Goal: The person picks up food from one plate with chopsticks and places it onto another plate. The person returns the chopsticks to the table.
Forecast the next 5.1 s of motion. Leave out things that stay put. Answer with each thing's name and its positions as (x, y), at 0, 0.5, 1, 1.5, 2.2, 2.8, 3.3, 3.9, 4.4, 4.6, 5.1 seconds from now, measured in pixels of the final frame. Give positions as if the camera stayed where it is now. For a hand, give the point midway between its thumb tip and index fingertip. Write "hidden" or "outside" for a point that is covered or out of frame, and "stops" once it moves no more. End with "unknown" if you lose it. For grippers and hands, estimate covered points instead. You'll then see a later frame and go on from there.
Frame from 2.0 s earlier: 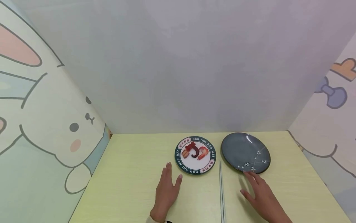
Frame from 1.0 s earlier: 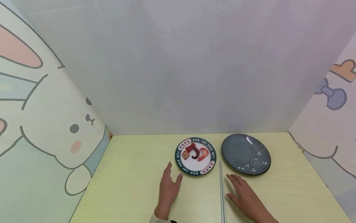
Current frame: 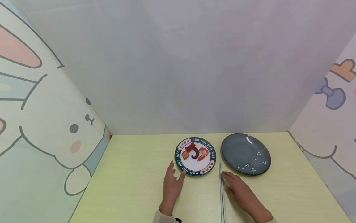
pair of pale green chopsticks: (222, 193) (222, 193) (222, 193) (222, 193) (222, 193) (221, 193) (221, 194) (216, 200) (209, 197) stops
right hand: (225, 184) (225, 181) (224, 183) (223, 184) (222, 185) (222, 185) (224, 187) (219, 190) stops

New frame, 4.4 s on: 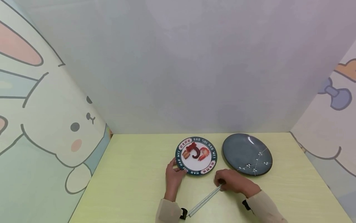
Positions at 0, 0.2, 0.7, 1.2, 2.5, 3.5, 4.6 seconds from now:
pair of pale green chopsticks: (209, 198) (209, 197) (209, 198) (211, 198) (213, 169) (224, 167) (235, 179)
right hand: (221, 192) (221, 192) (222, 192) (225, 194) (227, 188) (222, 185) (216, 186)

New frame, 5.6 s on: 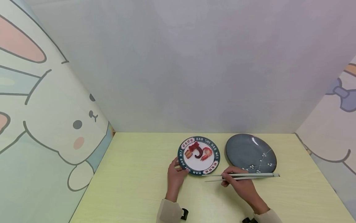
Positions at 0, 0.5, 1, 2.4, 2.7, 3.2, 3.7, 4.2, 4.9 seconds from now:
pair of pale green chopsticks: (243, 177) (243, 178) (244, 175) (241, 164) (240, 163) (239, 162) (236, 162) (232, 162) (237, 164)
right hand: (224, 177) (223, 176) (225, 170) (224, 158) (225, 157) (225, 156) (222, 156) (218, 156) (223, 157)

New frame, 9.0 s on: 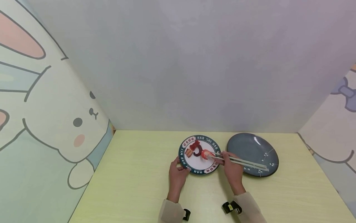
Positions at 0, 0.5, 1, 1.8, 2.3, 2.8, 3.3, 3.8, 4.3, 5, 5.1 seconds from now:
pair of pale green chopsticks: (238, 162) (242, 163) (247, 165) (261, 167) (271, 169) (279, 171) (287, 173) (292, 174) (295, 174) (296, 170) (296, 170)
orange-pink shrimp: (207, 154) (208, 154) (212, 153) (224, 152) (233, 151) (240, 152) (247, 153) (252, 154) (255, 154) stops
right hand: (224, 154) (227, 154) (232, 154) (247, 156) (257, 157) (263, 158) (272, 158) (278, 159) (281, 159) stops

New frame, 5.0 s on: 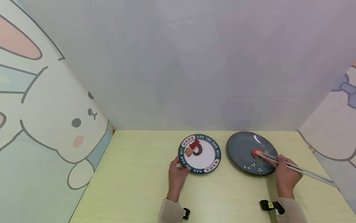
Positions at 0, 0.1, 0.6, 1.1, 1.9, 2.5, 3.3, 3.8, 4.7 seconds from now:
pair of pale green chopsticks: (296, 168) (296, 168) (294, 163) (291, 159) (290, 161) (292, 165) (288, 165) (280, 163) (269, 162)
right hand: (282, 157) (282, 156) (281, 154) (279, 151) (276, 152) (278, 154) (271, 151) (264, 149) (253, 150)

